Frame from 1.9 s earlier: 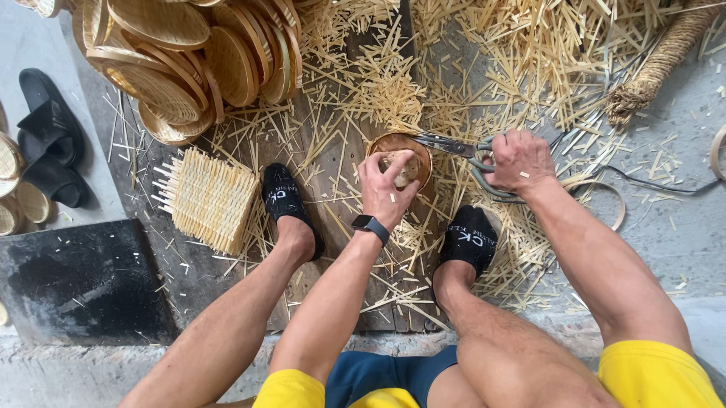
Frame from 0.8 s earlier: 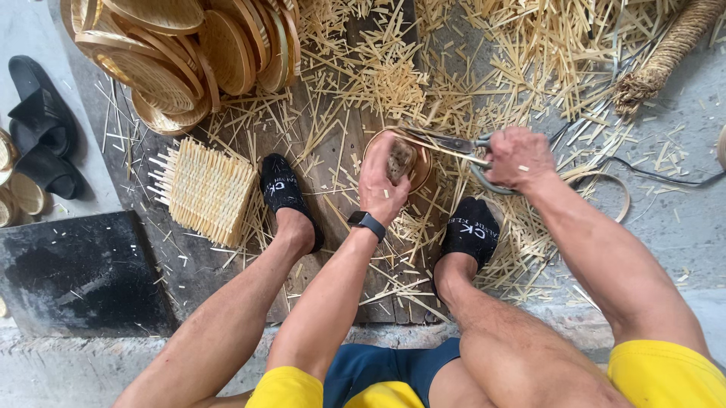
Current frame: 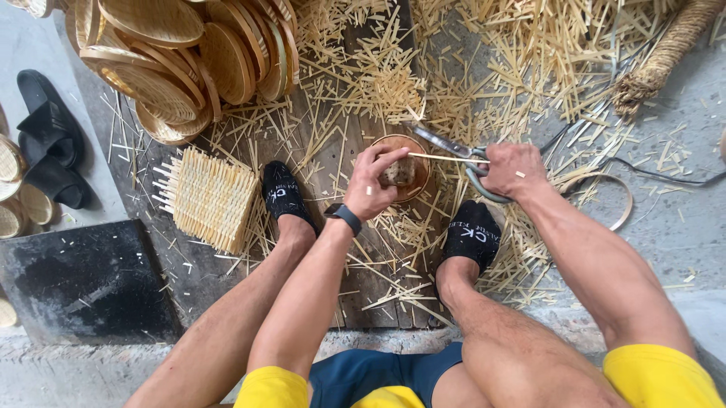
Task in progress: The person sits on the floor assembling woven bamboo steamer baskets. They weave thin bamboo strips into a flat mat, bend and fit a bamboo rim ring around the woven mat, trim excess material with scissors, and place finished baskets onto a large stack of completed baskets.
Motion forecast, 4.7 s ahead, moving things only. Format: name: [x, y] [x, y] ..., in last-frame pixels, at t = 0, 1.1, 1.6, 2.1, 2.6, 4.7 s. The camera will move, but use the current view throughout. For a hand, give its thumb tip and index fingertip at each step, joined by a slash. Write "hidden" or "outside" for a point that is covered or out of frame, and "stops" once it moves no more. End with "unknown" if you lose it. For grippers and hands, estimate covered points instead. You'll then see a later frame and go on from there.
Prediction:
large metal scissors: [467, 156] [525, 126] stops
round wooden mold with handle: [398, 169] [405, 191] [409, 179] [408, 178] [423, 185] [399, 187]
small round woven bamboo basket: [398, 169] [405, 199] [409, 184] [405, 180] [422, 175] hidden
left hand: [387, 188]/[404, 150] [378, 180]/[390, 180] [382, 186]/[393, 182] [386, 193]/[387, 180] [418, 154]/[421, 147] [355, 196]/[360, 185]
right hand: [478, 167]/[495, 166] [435, 182]/[436, 190] [432, 178]/[432, 182] [439, 186]/[436, 199] [415, 186]/[421, 175] [445, 157]/[424, 152]

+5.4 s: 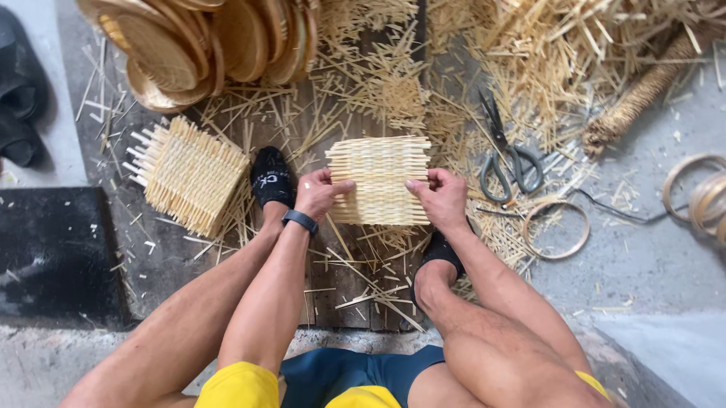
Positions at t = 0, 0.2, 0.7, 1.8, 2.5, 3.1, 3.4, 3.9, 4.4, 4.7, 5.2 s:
thin bamboo rim ring: [556, 229] [556, 229] [554, 240] [414, 281] [384, 217] [386, 175] [387, 178] [387, 177] [388, 180] [380, 187] [390, 194]
left hand: [352, 183]/[346, 174] [348, 190]/[340, 180] [313, 163]/[279, 146] [347, 155]/[373, 218] [347, 142]/[331, 177] [351, 140]/[345, 134] [356, 164]/[354, 156] [356, 167]/[351, 160] [361, 164]/[355, 156] [357, 164]/[348, 163] [390, 151]/[395, 145]
right hand: [407, 182]/[414, 177] [430, 185]/[439, 177] [541, 196]/[545, 210] [361, 240]/[390, 230] [425, 152]/[420, 177] [427, 152]/[431, 145] [415, 162]/[419, 157] [419, 165]/[420, 159] [419, 159]/[420, 155] [414, 169]/[415, 167] [380, 209]/[378, 224]

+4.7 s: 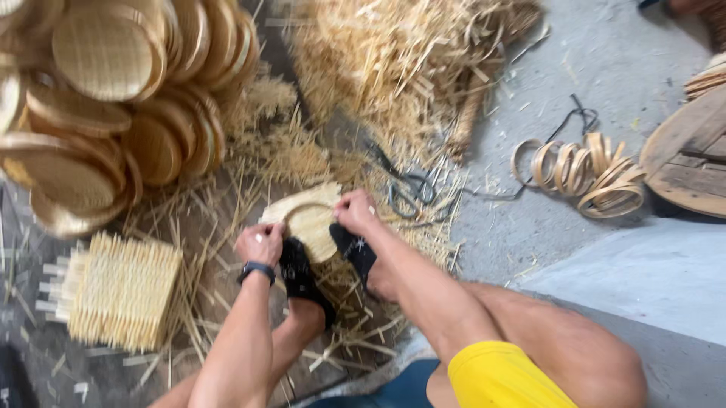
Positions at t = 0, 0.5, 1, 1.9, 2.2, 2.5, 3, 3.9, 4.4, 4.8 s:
large metal scissors: [399, 181] [399, 181] [399, 181] [399, 181] [399, 181] [399, 189] [405, 218] [370, 206] [377, 204] [367, 206]
woven bamboo mat: [306, 222] [319, 226] [319, 226] [315, 219] [321, 225] [318, 228] [315, 214] [327, 213] [321, 213] [318, 215]
thin bamboo rim ring: [310, 231] [319, 233] [319, 232] [315, 220] [322, 227] [319, 232] [316, 218] [328, 215] [321, 215] [318, 217]
left hand: [284, 219]/[276, 221] [307, 198]/[309, 192] [308, 193]/[305, 197] [316, 206]/[307, 190] [328, 258]/[330, 252] [336, 249]/[322, 217] [332, 230]/[326, 200] [345, 225]/[328, 204] [330, 234]/[319, 196] [328, 240]/[321, 202]
right hand: [332, 208]/[333, 206] [316, 250]/[318, 264] [318, 248]/[325, 266] [386, 158]/[400, 155] [426, 195]/[433, 189] [402, 211]/[413, 190] [399, 228]/[412, 225] [395, 214]/[400, 199] [392, 203]/[392, 195] [384, 202]/[383, 195]

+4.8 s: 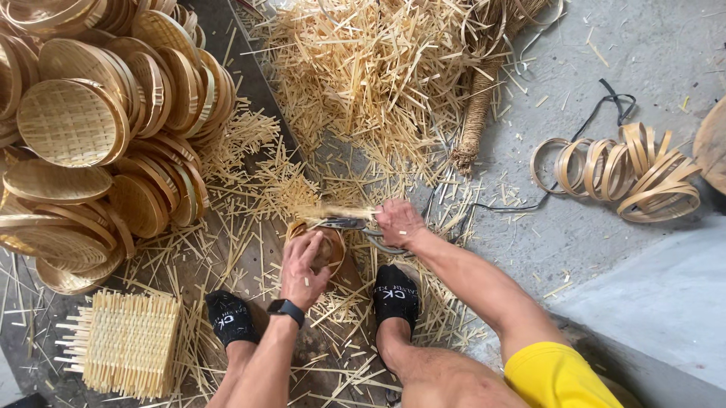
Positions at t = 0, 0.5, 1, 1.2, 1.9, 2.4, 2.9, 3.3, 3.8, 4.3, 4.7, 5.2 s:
large metal scissors: [369, 228] [371, 227] [368, 220] [356, 227] [361, 219] [354, 219] [398, 192] stops
round wooden mold with handle: [318, 247] [314, 252] [316, 249] [318, 251] [308, 242] [308, 244] [313, 245] [335, 258] [327, 255] [328, 248] [342, 239] [333, 238]
woven bamboo mat: [315, 245] [311, 250] [313, 248] [316, 250] [307, 242] [307, 243] [313, 245] [335, 256] [327, 256] [319, 241] [281, 256] hidden
thin bamboo rim ring: [315, 247] [311, 251] [313, 249] [316, 251] [307, 243] [307, 244] [313, 245] [335, 256] [327, 256] [319, 238] [281, 256] hidden
left hand: [328, 270]/[317, 231] [331, 267]/[300, 236] [329, 265]/[304, 231] [324, 267]/[303, 231] [327, 254]/[313, 229] [329, 258]/[328, 240] [290, 228]/[287, 224] [319, 231]/[318, 225] [316, 275]/[317, 270] [312, 239]/[305, 225] [260, 216]/[271, 239] [250, 191]/[277, 219]
right hand: [388, 221]/[386, 214] [389, 225]/[395, 219] [379, 229]/[394, 213] [373, 230]/[381, 216] [374, 231]/[383, 207] [373, 226]/[378, 206] [395, 214]/[406, 185] [337, 237]/[342, 234] [342, 250]/[346, 252] [323, 255]/[331, 235] [362, 231]/[347, 240] [350, 233]/[336, 234]

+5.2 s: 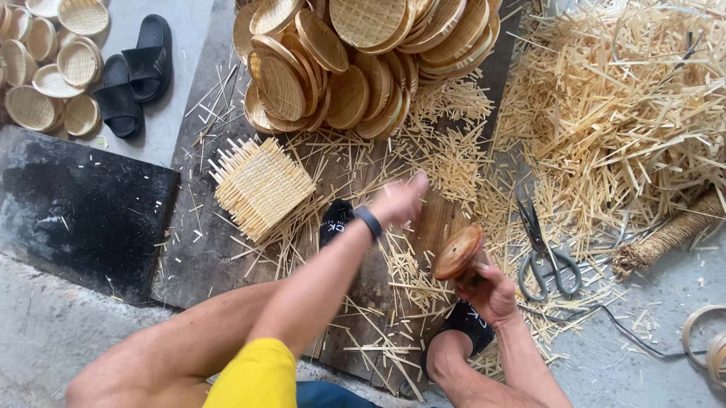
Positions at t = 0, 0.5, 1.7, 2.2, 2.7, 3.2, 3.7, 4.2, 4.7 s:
round wooden mold with handle: [461, 255] [439, 238] hidden hidden hidden hidden hidden hidden hidden
woven bamboo mat: [263, 187] [263, 187] [437, 246] [427, 260] [437, 255] stops
bunch of bamboo rings: [710, 345] [710, 345] [710, 345] [710, 345] outside outside [647, 388] [623, 351] [640, 380]
left hand: [432, 169]/[424, 203] [337, 186]/[345, 165] [410, 236]/[402, 223] [377, 238]/[367, 222] [304, 214]/[287, 198] [311, 283]/[302, 269] [306, 242]/[302, 230] [272, 162]/[264, 152] [345, 196]/[342, 184]
right hand: [483, 265]/[463, 254] [452, 246]/[449, 239] [456, 252]/[463, 248] [535, 280]/[552, 280] outside outside [585, 378]/[630, 373] [631, 378]/[657, 395] [674, 371]/[665, 366]

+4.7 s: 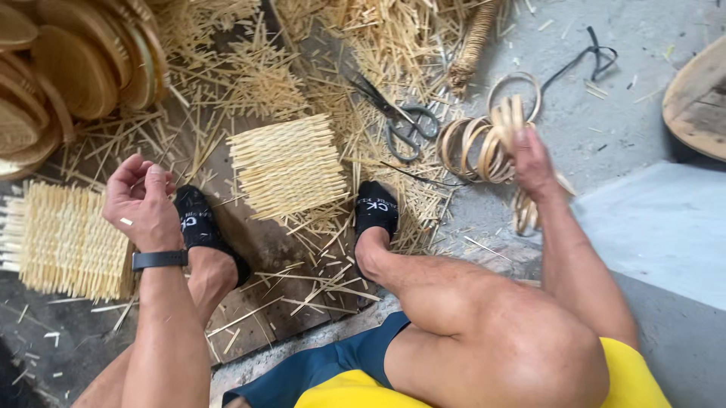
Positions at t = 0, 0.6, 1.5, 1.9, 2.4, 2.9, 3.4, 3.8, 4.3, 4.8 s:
woven bamboo mat: [287, 165] [287, 165] [287, 165] [287, 165] [287, 165] [287, 165] [287, 165] [287, 165] [287, 165] [302, 175]
thin bamboo rim ring: hidden [513, 116] [355, 189] [259, 100] [290, 167] [294, 155] [292, 159] [288, 175] [284, 180] [296, 183]
left hand: [154, 165]/[141, 155] [226, 145]/[220, 137] [257, 91]/[288, 154] [192, 101]/[230, 108] [255, 122]/[258, 141] [259, 154]/[254, 150] [258, 161]/[251, 156] [253, 174]/[245, 167] [249, 177]/[242, 174] [287, 142]/[287, 138]
right hand: [507, 126]/[504, 127] [497, 150]/[493, 146] [306, 151]/[299, 144] [310, 63]/[296, 77] [303, 110]/[329, 135] [321, 141]/[323, 133] [316, 143]/[316, 135] [317, 152]/[313, 153] [307, 165]/[311, 158] [292, 205]/[301, 229]

